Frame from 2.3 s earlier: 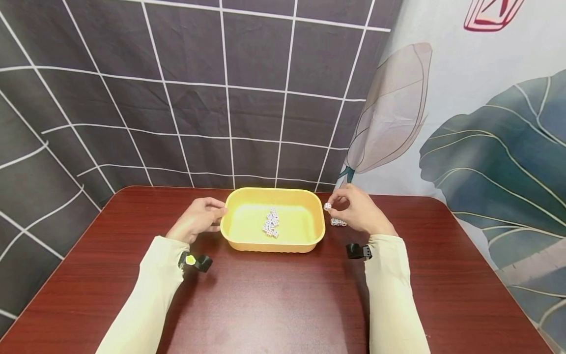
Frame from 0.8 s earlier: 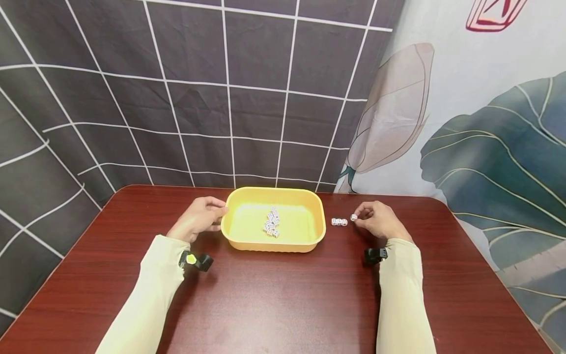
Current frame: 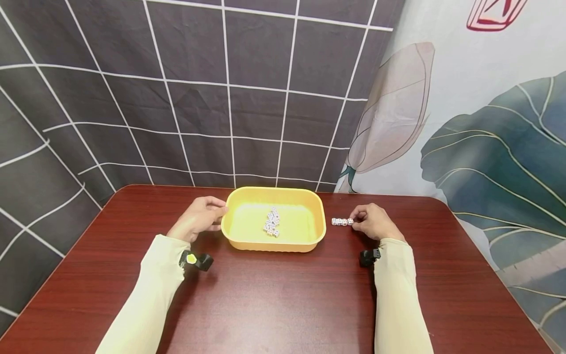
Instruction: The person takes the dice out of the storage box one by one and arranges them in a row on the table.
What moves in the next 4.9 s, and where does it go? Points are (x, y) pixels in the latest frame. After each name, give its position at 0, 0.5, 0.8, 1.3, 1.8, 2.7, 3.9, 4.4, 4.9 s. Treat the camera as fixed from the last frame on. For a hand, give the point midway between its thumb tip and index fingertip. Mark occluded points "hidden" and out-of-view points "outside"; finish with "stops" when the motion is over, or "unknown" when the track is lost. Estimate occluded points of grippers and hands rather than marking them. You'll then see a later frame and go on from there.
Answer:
right hand: (357, 225) (355, 221) (352, 215) (342, 208) (325, 208) (295, 219) (282, 237) (282, 235) (286, 232)

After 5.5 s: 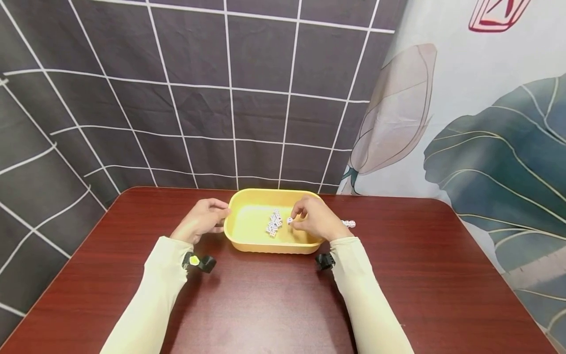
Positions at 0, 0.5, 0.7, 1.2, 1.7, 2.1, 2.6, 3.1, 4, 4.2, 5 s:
small white die: (290, 221) (298, 216) (302, 213) (312, 210) (324, 208) (335, 208) (346, 209) (357, 213) (359, 222) stops
right hand: (296, 224) (304, 219) (307, 217) (318, 214) (330, 211) (341, 212) (353, 214) (364, 217) (365, 225) (364, 226) (365, 219)

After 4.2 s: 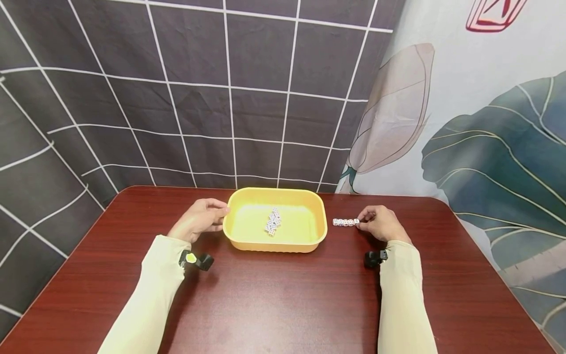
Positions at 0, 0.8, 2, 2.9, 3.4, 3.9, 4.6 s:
right hand: (363, 225) (363, 218) (326, 208) (297, 217) (286, 229) (281, 237) (286, 226)

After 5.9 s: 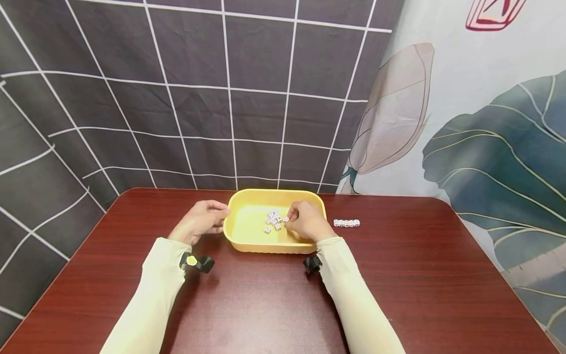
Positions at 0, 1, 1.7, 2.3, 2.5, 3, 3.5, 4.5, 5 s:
small white die: (287, 218) (300, 211) (318, 206) (335, 207) (342, 207) (355, 209) (364, 213) (362, 222) (361, 222)
right hand: (291, 224) (306, 216) (325, 211) (342, 211) (348, 211) (361, 213) (369, 218) (368, 225) (366, 221)

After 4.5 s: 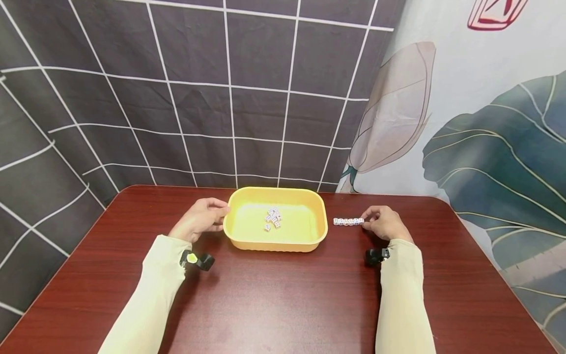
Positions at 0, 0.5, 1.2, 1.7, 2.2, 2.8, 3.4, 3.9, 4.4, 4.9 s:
right hand: (367, 224) (366, 220) (353, 206) (339, 202) (323, 203) (303, 209) (289, 219) (284, 227) stops

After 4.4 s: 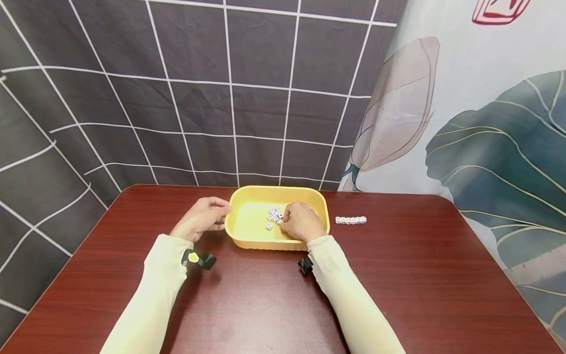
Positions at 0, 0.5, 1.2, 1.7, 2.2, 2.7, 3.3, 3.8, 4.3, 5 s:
small white die: (280, 221) (281, 221) (288, 217) (299, 210) (312, 205) (326, 202) (342, 201) (355, 202) (366, 205) (372, 214)
right hand: (286, 227) (284, 226) (293, 221) (305, 214) (319, 209) (333, 208) (350, 206) (363, 207) (373, 210) (378, 218)

